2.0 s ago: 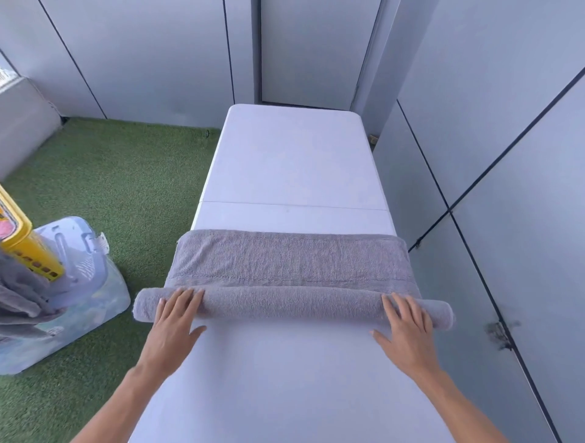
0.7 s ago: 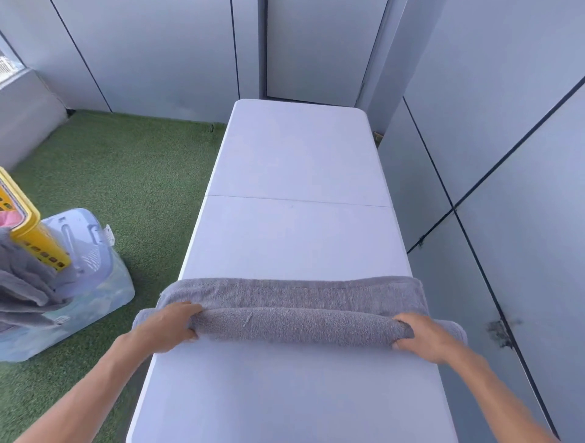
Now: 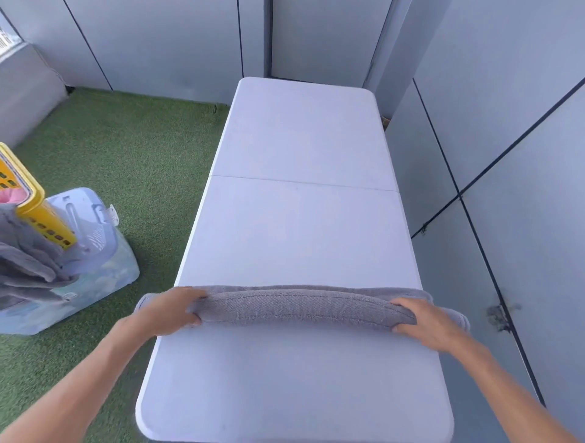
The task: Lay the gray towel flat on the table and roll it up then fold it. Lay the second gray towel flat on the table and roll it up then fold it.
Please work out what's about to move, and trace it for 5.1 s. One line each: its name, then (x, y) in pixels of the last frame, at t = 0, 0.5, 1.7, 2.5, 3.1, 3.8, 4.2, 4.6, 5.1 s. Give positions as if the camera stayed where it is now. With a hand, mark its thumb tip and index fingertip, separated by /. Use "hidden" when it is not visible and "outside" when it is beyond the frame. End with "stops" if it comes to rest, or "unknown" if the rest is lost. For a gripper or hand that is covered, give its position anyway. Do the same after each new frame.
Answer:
gray towel: (302, 305) (298, 283) (229, 274) outside outside outside stops
gray towel: (26, 251) (26, 251) (26, 251) (26, 251) (26, 251) (31, 263) (22, 267) outside outside
left hand: (201, 315)/(209, 290) (207, 295)/(204, 272) (218, 298)/(209, 321) outside outside outside outside outside outside
right hand: (394, 329)/(387, 307) (391, 302)/(399, 284) (212, 328)/(261, 285) outside outside outside outside outside outside

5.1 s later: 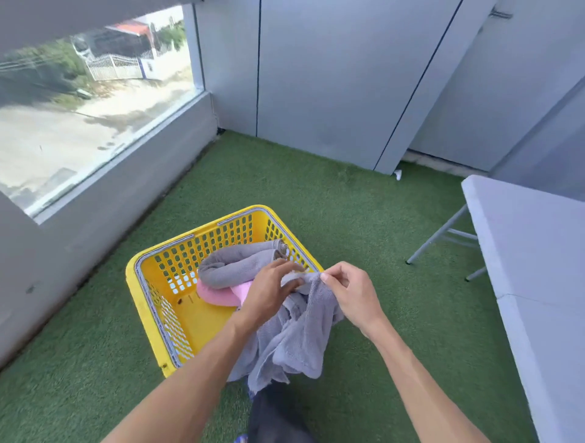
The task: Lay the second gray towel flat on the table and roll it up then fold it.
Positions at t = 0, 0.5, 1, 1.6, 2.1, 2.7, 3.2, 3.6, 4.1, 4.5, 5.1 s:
gray towel: (297, 329) (399, 296) (552, 292) outside (505, 183) (498, 107) (492, 95) (466, 93) stops
left hand: (305, 278)/(305, 273) (467, 182)/(464, 192) outside outside (561, 117)/(545, 128) (538, 60)/(530, 59) (514, 53)/(503, 57) (494, 49)/(481, 58) (475, 64)/(468, 64) (487, 67)/(481, 63) (490, 63)/(487, 61)
right hand: (323, 275)/(324, 280) (490, 224)/(486, 222) outside outside (551, 142)/(550, 142) (549, 50)/(540, 57) (513, 68)/(517, 62) (488, 63)/(487, 63) (492, 60)/(496, 62) (501, 60)/(496, 68) (500, 57)/(499, 63)

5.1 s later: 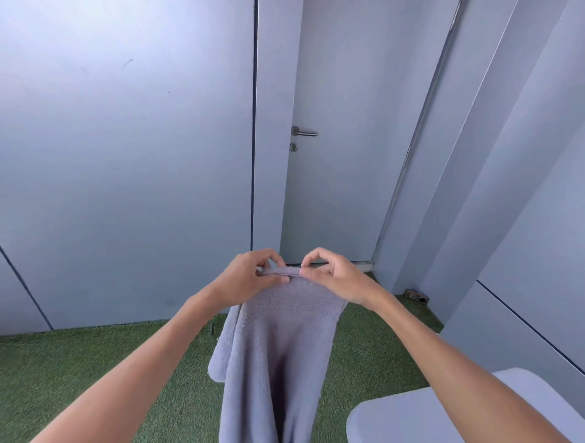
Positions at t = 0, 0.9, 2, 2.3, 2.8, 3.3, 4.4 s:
gray towel: (277, 352) (250, 369) (269, 369) (267, 363) (302, 366) (312, 354) (298, 383)
left hand: (288, 279)/(282, 273) (283, 256)/(270, 274) (282, 258)/(276, 267) (280, 248)/(275, 256) (288, 283)/(278, 284) (287, 331)/(267, 339) (278, 313)/(273, 309)
right hand: (301, 270)/(306, 270) (274, 292)/(281, 288) (273, 295)/(283, 294) (274, 284)/(282, 283) (300, 263)/(300, 271) (352, 248)/(351, 258) (307, 302)/(309, 301)

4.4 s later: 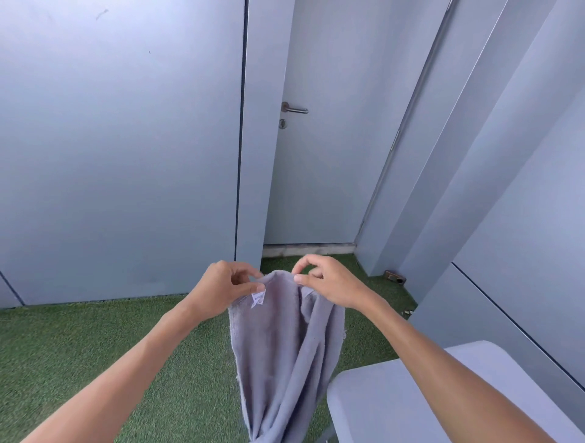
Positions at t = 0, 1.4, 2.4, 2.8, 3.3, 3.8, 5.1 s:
gray towel: (285, 352) (266, 356) (392, 349) (392, 357) (432, 378) outside hidden
left hand: (266, 285)/(262, 282) (246, 283)/(243, 286) (350, 377)/(351, 374) (349, 384)/(349, 387) outside outside unknown
right hand: (296, 276)/(297, 275) (339, 335)/(339, 334) (510, 350)/(507, 353) (515, 353)/(513, 354) (559, 401)/(554, 399) outside unknown

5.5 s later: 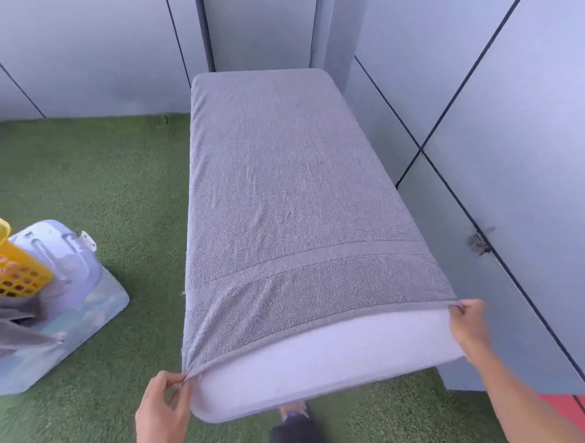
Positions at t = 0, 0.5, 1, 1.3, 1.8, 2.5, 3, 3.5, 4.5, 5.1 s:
gray towel: (288, 201) (309, 187) (310, 189) (303, 188) stops
left hand: (195, 382)/(188, 385) (257, 352)/(263, 325) (243, 370)/(256, 337) (276, 356)/(286, 337) (246, 361)/(256, 353) (203, 358)/(209, 353) (192, 398)/(206, 365) (180, 408)/(203, 377) (186, 385)/(201, 360) (190, 389)/(200, 362)
right hand: (454, 309)/(452, 312) (420, 314)/(412, 299) (425, 309)/(413, 295) (404, 311)/(399, 309) (417, 322)/(409, 321) (441, 316)/(441, 313) (447, 324)/(445, 314) (464, 323)/(455, 320) (455, 322)/(448, 311) (452, 316)/(451, 310)

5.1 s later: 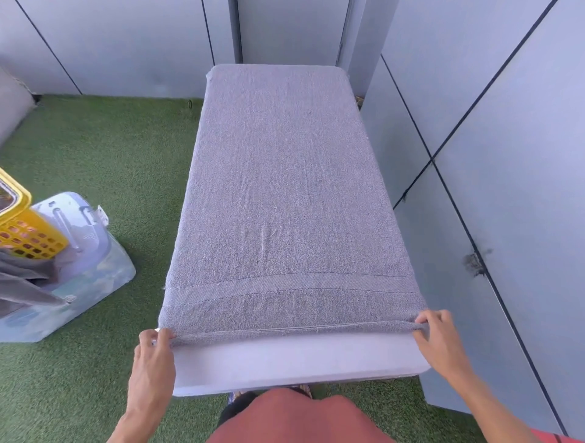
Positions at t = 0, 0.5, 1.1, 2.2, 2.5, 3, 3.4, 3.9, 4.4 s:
left hand: (157, 365)/(169, 342) (150, 336)/(165, 336) (163, 366)/(165, 341) (161, 346)/(168, 334) (157, 343)/(171, 325) (166, 325)/(168, 321) (163, 351)/(172, 325) (157, 335)/(169, 325) (170, 347)/(173, 325)
right hand: (419, 335)/(418, 328) (434, 332)/(422, 327) (416, 342)/(419, 324) (428, 331)/(423, 321) (429, 328)/(421, 317) (427, 316)/(422, 310) (416, 333)/(414, 314) (430, 326)/(415, 318) (410, 322)/(407, 302)

